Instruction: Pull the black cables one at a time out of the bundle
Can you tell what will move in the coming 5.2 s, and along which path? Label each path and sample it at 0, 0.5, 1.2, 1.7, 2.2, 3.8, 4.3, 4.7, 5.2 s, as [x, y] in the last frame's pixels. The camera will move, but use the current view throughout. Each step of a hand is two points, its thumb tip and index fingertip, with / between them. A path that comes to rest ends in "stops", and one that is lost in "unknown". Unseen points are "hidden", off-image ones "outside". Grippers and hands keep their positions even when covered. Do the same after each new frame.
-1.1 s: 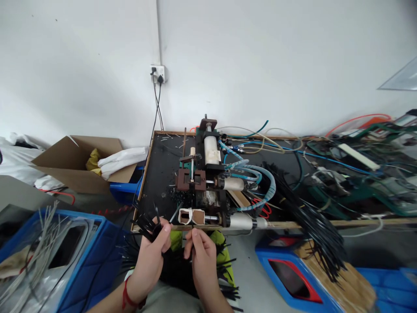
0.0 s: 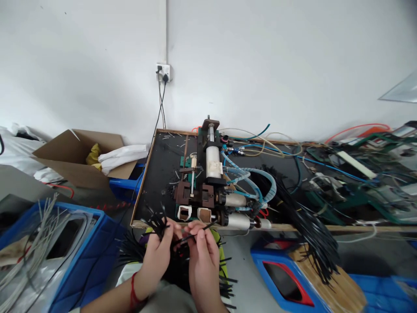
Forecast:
bundle of black cables: [158, 224] [152, 214] [153, 214] [151, 214] [148, 216] [144, 225] [145, 219] [149, 217] [147, 214]
black cable: [194, 235] [178, 234] [197, 222] [191, 220] [192, 223] hidden hidden hidden hidden
black cable: hidden hidden hidden hidden hidden [180, 238] [172, 241] [196, 225] [191, 221]
left hand: [176, 221]/[178, 232] [176, 216]/[173, 218] [171, 212]/[169, 215] [166, 213]/[167, 216] [163, 215]/[165, 219] [168, 224]/[165, 226] [165, 214]/[163, 212] [158, 217]/[161, 210] [159, 212]/[158, 214]
right hand: [199, 230]/[190, 236] [182, 235]/[176, 256] [198, 226]/[196, 242] [193, 222]/[191, 237] [193, 222]/[190, 237] [182, 248]/[179, 251] [180, 247]/[175, 267] [198, 230]/[196, 243] [190, 224]/[189, 235]

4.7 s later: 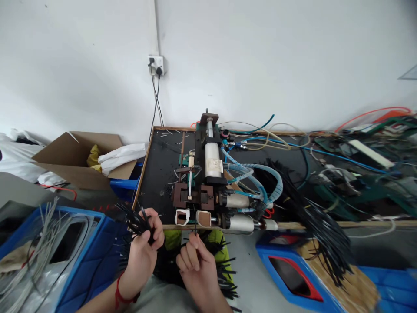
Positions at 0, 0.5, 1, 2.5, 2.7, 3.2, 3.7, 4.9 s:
bundle of black cables: [141, 224] [140, 221] [137, 226] [155, 238] [156, 235] [145, 219] [152, 222] [146, 225]
black cable: hidden hidden hidden [181, 235] [182, 234] [192, 232] [196, 231] [188, 228]
left hand: [151, 225]/[156, 216] [153, 218]/[152, 220] [156, 220]/[154, 226] [177, 230]/[178, 229] [181, 232]/[179, 229] [160, 219]/[164, 213] [155, 226]/[164, 221] [159, 222]/[158, 232]
right hand: [197, 234]/[195, 249] [188, 229]/[187, 240] [189, 230]/[187, 240] [181, 242]/[173, 244] [183, 240]/[174, 244] [195, 238]/[190, 258] [200, 235]/[196, 254] [191, 232]/[188, 250]

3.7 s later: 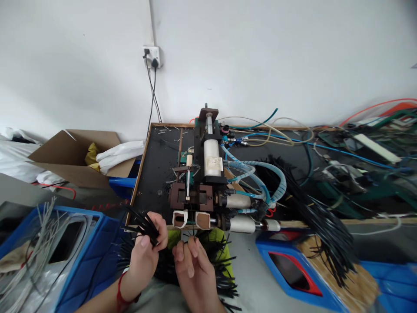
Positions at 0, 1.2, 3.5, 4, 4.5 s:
bundle of black cables: [147, 226] [141, 229] hidden [156, 244] [142, 222]
black cable: [194, 234] [186, 231] hidden hidden hidden
black cable: hidden hidden [194, 241] [177, 234] [193, 237]
left hand: [149, 232]/[160, 225] [155, 225]/[154, 236] unknown
right hand: [198, 238]/[194, 258] [189, 235]/[186, 254] [192, 248]/[190, 242] [176, 241]/[172, 243] [199, 247]/[189, 265]

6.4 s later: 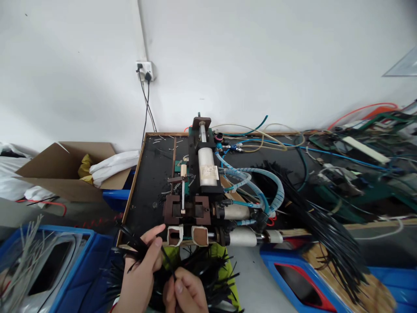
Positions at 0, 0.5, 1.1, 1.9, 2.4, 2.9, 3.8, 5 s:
bundle of black cables: [137, 247] [139, 243] [132, 244] [132, 263] [151, 280] [162, 278] [128, 240] [136, 244]
black cable: [169, 263] [188, 243] [184, 247] [179, 263] hidden hidden hidden hidden
black cable: hidden hidden [156, 233] [162, 246] [186, 269] [189, 263] [183, 256] [184, 250]
left hand: [158, 235]/[158, 226] [129, 257]/[156, 232] [150, 240]/[147, 253] [152, 258]/[153, 266] [176, 279]/[179, 282] [179, 273]/[191, 275] [144, 240]/[151, 231] [150, 239]/[148, 246]
right hand: [179, 277]/[169, 298] [189, 257]/[185, 269] [187, 256]/[181, 272] [183, 287]/[171, 301] [198, 292]/[200, 273] [185, 269]/[179, 269] [188, 269]/[181, 295] [186, 256]/[185, 278]

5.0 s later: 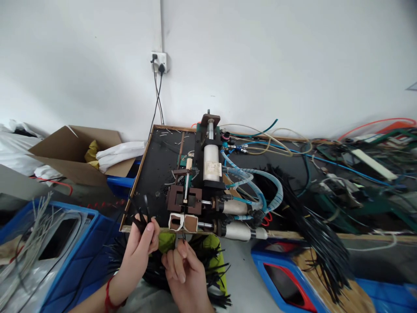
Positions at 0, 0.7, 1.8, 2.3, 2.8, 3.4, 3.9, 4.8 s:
bundle of black cables: [142, 224] [134, 241] [138, 244] [139, 227] [142, 220] [143, 220] [139, 223] [134, 243]
black cable: [184, 235] [184, 247] hidden hidden hidden hidden hidden hidden
black cable: hidden hidden [172, 246] [180, 241] [187, 230] [185, 229] [183, 231] [195, 251]
left hand: [154, 221]/[152, 228] [159, 238]/[149, 248] [169, 242]/[167, 244] [155, 220]/[160, 217] [149, 220]/[158, 215] [152, 219]/[158, 214] [155, 219]/[156, 213] [160, 232]/[158, 244]
right hand: [186, 240]/[182, 258] [180, 264]/[170, 279] [169, 250]/[163, 250] [182, 245]/[173, 264] [188, 235]/[184, 245] [188, 233]/[182, 241] [185, 234]/[180, 241] [196, 266]/[192, 276]

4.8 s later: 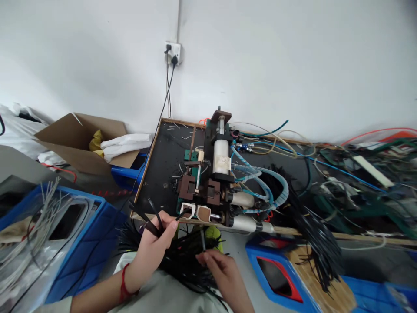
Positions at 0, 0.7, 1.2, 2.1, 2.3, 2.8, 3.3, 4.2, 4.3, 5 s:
bundle of black cables: [151, 227] [157, 228] [151, 214] [152, 213] [152, 214] [148, 215] [150, 224] [150, 230] [148, 222] [156, 212]
black cable: [180, 216] [204, 227] [178, 231] [195, 218] [195, 218] [194, 218] [192, 234] hidden hidden hidden
black cable: hidden hidden hidden hidden hidden hidden hidden [180, 228] [177, 233] [198, 219]
left hand: [176, 219]/[172, 230] [175, 222]/[186, 228] [171, 209]/[177, 221] [171, 211]/[179, 219] [172, 213]/[179, 220] [167, 208]/[167, 212] [173, 216]/[166, 228] [175, 224]/[180, 222] [177, 220]/[179, 231] [159, 213]/[169, 204]
right hand: [205, 251]/[199, 261] [206, 229]/[197, 239] [182, 240]/[176, 262] [197, 219]/[197, 233] [197, 219]/[196, 233] [195, 219]/[192, 233] [193, 242]/[186, 259] [182, 234]/[175, 241] [178, 238]/[171, 244] [200, 222]/[197, 237]

